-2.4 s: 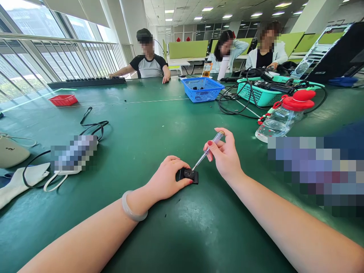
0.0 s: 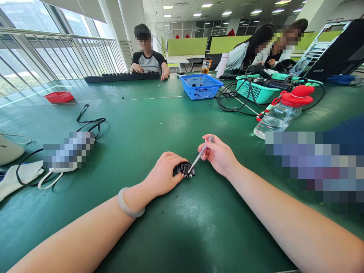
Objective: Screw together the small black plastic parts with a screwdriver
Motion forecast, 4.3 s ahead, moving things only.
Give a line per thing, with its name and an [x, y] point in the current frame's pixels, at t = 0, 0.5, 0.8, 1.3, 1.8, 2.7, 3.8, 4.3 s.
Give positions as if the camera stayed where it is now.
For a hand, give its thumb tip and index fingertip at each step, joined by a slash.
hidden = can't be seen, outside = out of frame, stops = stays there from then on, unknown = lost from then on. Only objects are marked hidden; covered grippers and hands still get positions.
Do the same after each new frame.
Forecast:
clear-handled screwdriver: [200, 155] [210, 153] [205, 152] [207, 150] [206, 161] [200, 154] [212, 150] [217, 146]
black plastic socket housing: [184, 170] [185, 169] [186, 169] [186, 170] [186, 169] [185, 170] [187, 170] [173, 164]
small black terminal block: [187, 171] [202, 182] [202, 182] [202, 182] [202, 182] [202, 182] [202, 182] [206, 186]
left hand: [183, 172]/[189, 164] [185, 175]/[190, 160] [186, 177]/[191, 161] [186, 176]/[192, 160] [187, 178]/[191, 162] [186, 176]/[190, 165] [182, 166]/[182, 159] [207, 195]/[208, 172]
right hand: [203, 137]/[205, 139] [213, 138]/[214, 134] [199, 152]/[202, 144] [208, 144]/[208, 139] [209, 158]/[206, 148] [197, 151]/[196, 146] [221, 128]/[219, 134] [226, 128]/[224, 133]

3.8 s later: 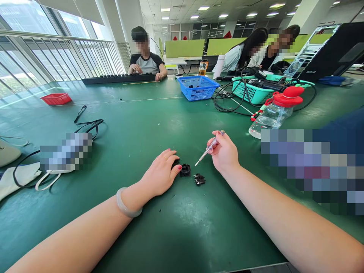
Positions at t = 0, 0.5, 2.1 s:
clear-handled screwdriver: [208, 149] [213, 146] [212, 143]
black plastic socket housing: [184, 170] [170, 164] [64, 198]
left hand: [179, 165]/[179, 159] [203, 193]/[204, 171] [77, 195]/[78, 185]

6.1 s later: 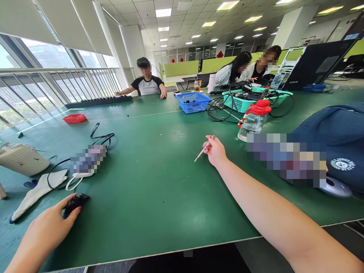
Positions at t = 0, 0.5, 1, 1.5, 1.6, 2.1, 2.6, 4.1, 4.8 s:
clear-handled screwdriver: [204, 149] [204, 153] [198, 150] stops
black plastic socket housing: [76, 203] [178, 169] [184, 168] stops
left hand: [77, 201]/[77, 197] [176, 173]/[180, 168] [185, 173]/[187, 159] [186, 173]/[186, 164] stops
right hand: [207, 134]/[207, 138] [206, 134]/[206, 138] [202, 136]/[204, 135] [197, 143]/[198, 136] [197, 143]/[198, 135] [196, 142]/[196, 132] [195, 142]/[198, 127] [195, 143]/[200, 134] [196, 142]/[200, 130]

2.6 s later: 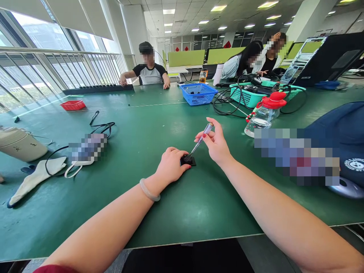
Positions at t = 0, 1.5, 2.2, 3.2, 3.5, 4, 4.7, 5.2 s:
right hand: [202, 133]/[206, 118] [201, 135]/[205, 126] [202, 134]/[207, 121] [206, 133]/[211, 122] [205, 133]/[211, 122] [203, 134]/[206, 121] stops

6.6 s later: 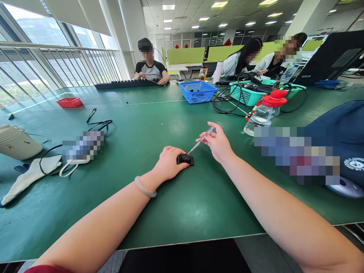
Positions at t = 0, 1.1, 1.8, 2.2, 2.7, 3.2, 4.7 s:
black plastic socket housing: [185, 159] [187, 161] [191, 164] [192, 164] [192, 165] [191, 164] [182, 156]
right hand: [202, 133]/[207, 123] [201, 136]/[205, 128] [203, 138]/[203, 128] [200, 137]/[202, 130] [203, 138]/[203, 129] [203, 136]/[204, 127] [199, 135]/[207, 132]

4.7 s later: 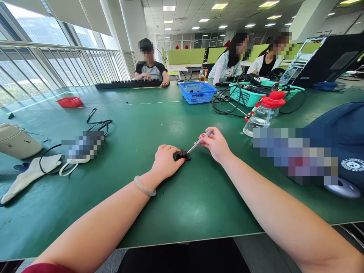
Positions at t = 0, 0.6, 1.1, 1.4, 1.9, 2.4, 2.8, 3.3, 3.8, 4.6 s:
clear-handled screwdriver: [199, 142] [199, 143] [205, 137] [201, 140] [191, 145] [198, 142] [199, 141] [199, 144] [197, 147] [195, 145]
small black terminal block: [183, 153] [182, 153] [179, 139] stops
left hand: [183, 159]/[182, 154] [183, 159]/[180, 153] [184, 161]/[182, 154] [186, 163]/[184, 154] [186, 165]/[185, 155] stops
right hand: [199, 135]/[207, 132] [200, 134]/[207, 135] [207, 129]/[214, 131] [201, 132]/[206, 128] [189, 147]/[185, 131] [192, 139]/[198, 130] [197, 135]/[202, 127] [194, 142]/[196, 131] [196, 143]/[191, 136] [194, 142]/[191, 136]

